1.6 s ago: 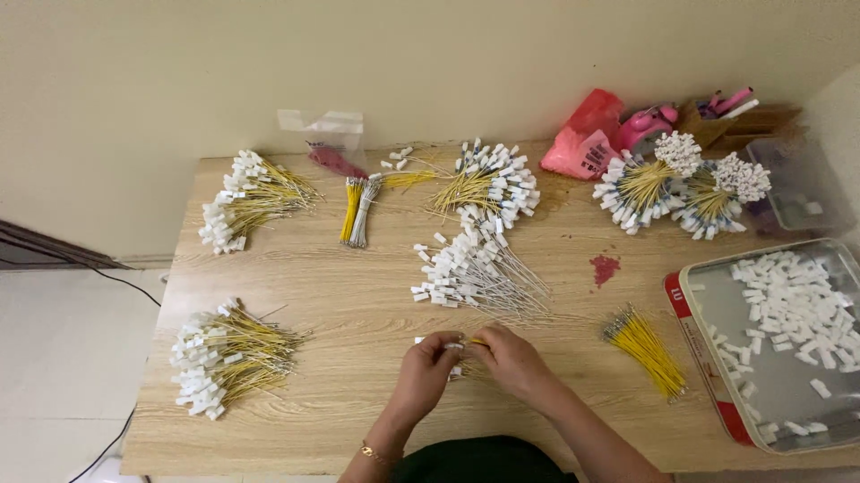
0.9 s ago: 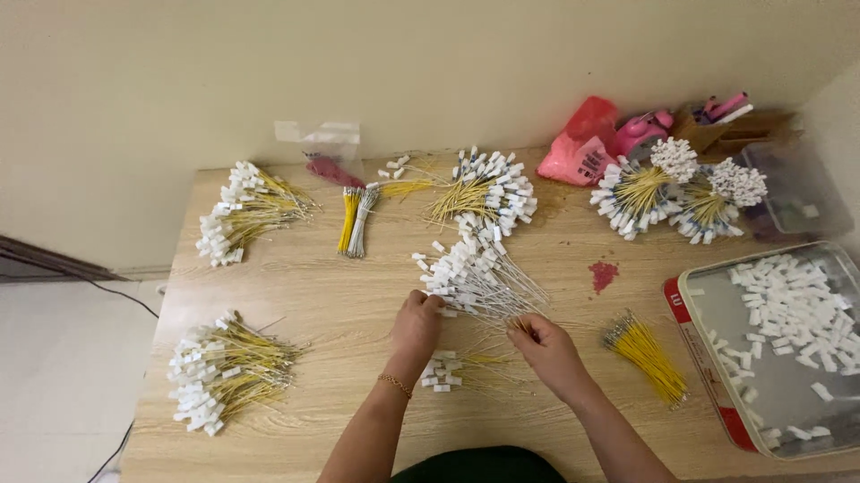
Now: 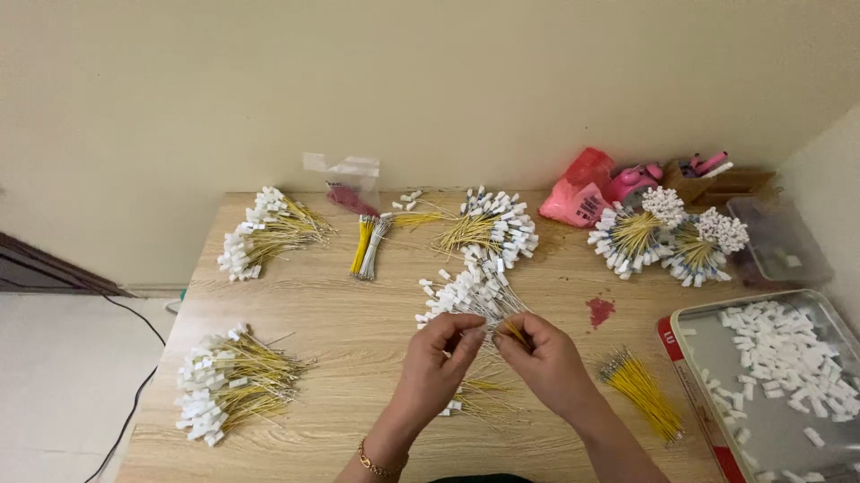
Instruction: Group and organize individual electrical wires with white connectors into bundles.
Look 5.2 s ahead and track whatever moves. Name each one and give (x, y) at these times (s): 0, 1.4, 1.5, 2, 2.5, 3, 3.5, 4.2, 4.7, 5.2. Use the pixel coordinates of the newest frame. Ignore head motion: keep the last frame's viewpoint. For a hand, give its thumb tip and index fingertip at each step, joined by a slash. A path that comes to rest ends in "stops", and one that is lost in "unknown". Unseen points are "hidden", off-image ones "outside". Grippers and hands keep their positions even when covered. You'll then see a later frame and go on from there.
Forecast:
small bunch of yellow wires: (512, 330) (511, 336) (511, 336) (493, 357) (499, 349) (506, 342) (513, 347) (515, 346) (525, 346) (514, 350)
wire with white connector: (481, 329) (487, 339) (486, 338) (476, 364) hidden hidden hidden hidden hidden hidden
wire with white connector: hidden hidden hidden hidden hidden (428, 331) (472, 333) (483, 342) (481, 342) (486, 350)
left hand: (480, 333)/(482, 325) (476, 334)/(486, 335) (474, 332)/(484, 334) (468, 358)/(475, 361) (413, 335)/(418, 319) (420, 333)/(420, 323) (467, 336)/(471, 327) (477, 342)/(481, 341) (468, 341)/(480, 336) (473, 346)/(484, 341)
right hand: (499, 342)/(498, 337) (500, 345)/(502, 336) (499, 344)/(499, 333) (485, 366)/(492, 366) (477, 392)/(482, 395) (496, 349)/(493, 345) (496, 351)/(493, 346) (496, 353)/(495, 347) (506, 353)/(507, 342) (502, 356)/(503, 344)

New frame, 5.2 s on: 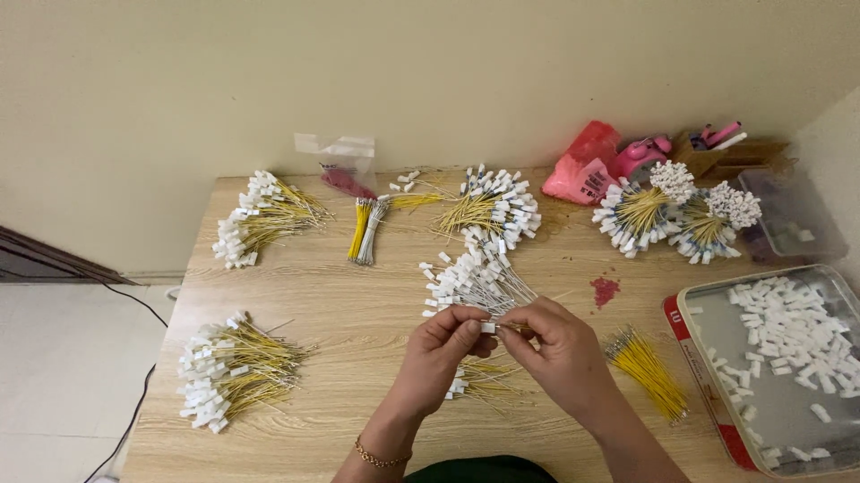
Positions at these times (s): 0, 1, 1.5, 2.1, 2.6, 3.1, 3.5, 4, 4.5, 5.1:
small bunch of yellow wires: (516, 327) hidden hidden (513, 313) (508, 326) (513, 330) (508, 333) (512, 334) (512, 332) (494, 337)
wire with white connector: hidden hidden hidden (467, 306) (478, 324) (474, 329) (476, 332) (480, 336) (481, 334) (477, 341)
left hand: (474, 323)/(486, 319) (420, 294)/(421, 291) (427, 280)/(426, 271) (466, 310)/(467, 296) (472, 328)/(476, 315) (461, 325)/(469, 316) (462, 327)/(471, 321) (466, 330)/(475, 323) (466, 331)/(474, 325) (465, 336)/(473, 333)
right hand: (504, 334)/(505, 322) (478, 372)/(479, 370) (499, 335)/(498, 334) (498, 318)/(495, 310) (492, 335)/(490, 325) (496, 337)/(498, 327) (493, 340)/(495, 331) (497, 340)/(499, 339) (497, 339)/(499, 337) (487, 345)/(490, 342)

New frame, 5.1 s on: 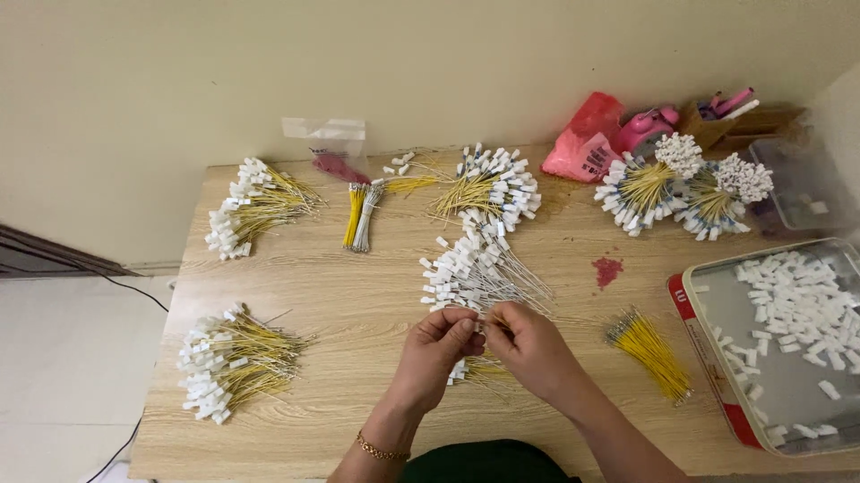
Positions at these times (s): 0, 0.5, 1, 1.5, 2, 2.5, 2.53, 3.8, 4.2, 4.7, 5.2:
small bunch of yellow wires: (496, 322) (509, 310) (523, 298) (535, 287) (527, 299) (513, 305) (513, 306) (493, 317) hidden hidden hidden
wire with white connector: hidden hidden hidden (480, 252) (472, 280) (474, 301) (474, 301) (467, 316) (465, 338) (457, 352) hidden
left hand: (467, 321)/(475, 318) (452, 274)/(448, 268) (465, 251)/(471, 243) (476, 258)/(475, 251) (460, 277)/(463, 269) (457, 292)/(460, 283) (457, 293)/(461, 284) (453, 316)/(454, 310) (452, 337)/(454, 334) (452, 352)/(446, 349) (431, 291)/(429, 279)
right hand: (489, 331)/(493, 327) (476, 351)/(478, 350) (510, 324)/(509, 322) (522, 291)/(520, 283) (513, 299)/(512, 290) (503, 312)/(506, 303) (503, 312)/(506, 304) (480, 321)/(484, 315) (474, 339)/(479, 336) (478, 321)/(477, 321) (476, 297)/(479, 301)

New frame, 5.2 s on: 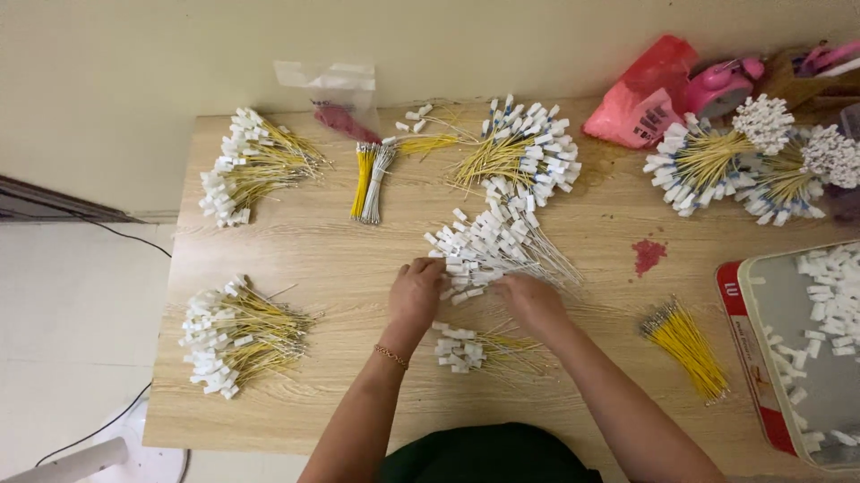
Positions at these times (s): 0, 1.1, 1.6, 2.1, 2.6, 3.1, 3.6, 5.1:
small bunch of yellow wires: hidden hidden hidden hidden hidden hidden (679, 329) (552, 326)
wire with white connector: (449, 291) (480, 328) (479, 328) (491, 332) (487, 341) hidden hidden hidden
wire with white connector: hidden hidden hidden hidden hidden hidden (455, 288) (516, 325)
left hand: (445, 279)/(443, 266) (463, 323)/(475, 312) (462, 322)/(476, 311) (474, 328)/(485, 317) (475, 338)/(483, 335) (447, 298)/(443, 288) (456, 299)/(449, 285) (510, 331)/(516, 324)
right hand: (495, 288)/(498, 290) (517, 340)/(515, 326) (517, 343)/(515, 330) (513, 340)/(513, 330) (495, 343)/(501, 336) (515, 334)/(518, 329) (692, 331)/(705, 320) (536, 336)/(534, 328)

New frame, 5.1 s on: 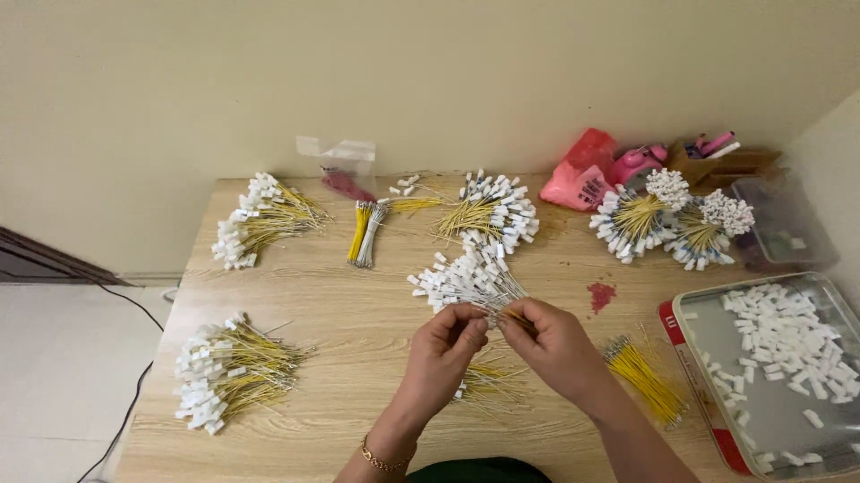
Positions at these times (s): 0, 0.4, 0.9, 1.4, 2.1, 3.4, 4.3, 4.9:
small bunch of yellow wires: (515, 318) (517, 320) (510, 327) (504, 331) (510, 317) (503, 329) (505, 332) (495, 330)
wire with white connector: (486, 319) (476, 325) (486, 331) (481, 338) hidden hidden hidden hidden
left hand: (481, 323)/(486, 320) (468, 324)/(474, 319) (472, 331)/(478, 328) (469, 334)/(475, 332) (436, 340)/(431, 332) (458, 337)/(461, 325) (457, 340)/(463, 330) (463, 343)/(469, 333)
right hand: (503, 327)/(501, 322) (502, 331)/(502, 326) (499, 339)/(505, 331) (495, 341)/(497, 339) (504, 328)/(498, 321) (494, 339)/(496, 326) (492, 344)/(498, 333) (488, 343)/(492, 339)

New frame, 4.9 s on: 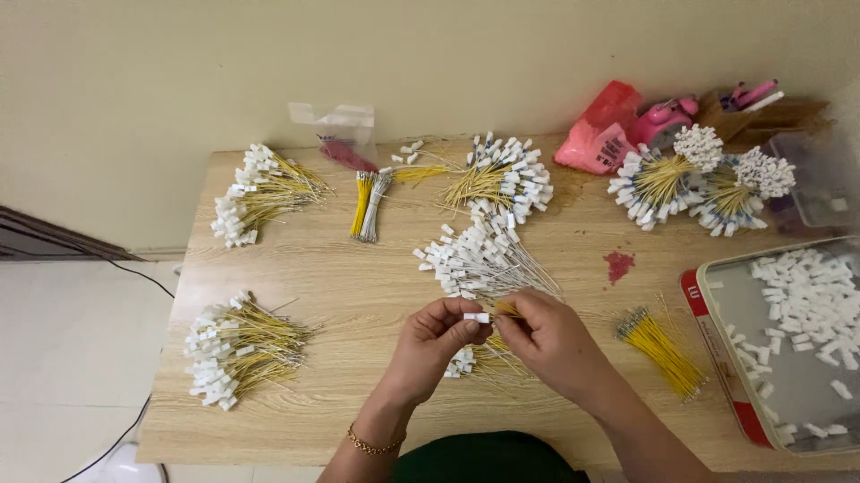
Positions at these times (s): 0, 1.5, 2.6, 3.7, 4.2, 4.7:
small bunch of yellow wires: (507, 309) (514, 300) (511, 311) (494, 314) (530, 294) (522, 299)
wire with white connector: hidden (466, 296) (472, 311) (476, 315) hidden hidden
left hand: (473, 322)/(479, 311) (461, 304)/(462, 294) (470, 314)/(469, 301) (473, 322)/(470, 313) (455, 310)/(452, 306) (465, 299)/(459, 291)
right hand: (500, 323)/(504, 318) (497, 306)/(494, 300) (498, 323)/(500, 308) (486, 322)/(494, 321) (522, 300)/(524, 294) (508, 304)/(505, 299)

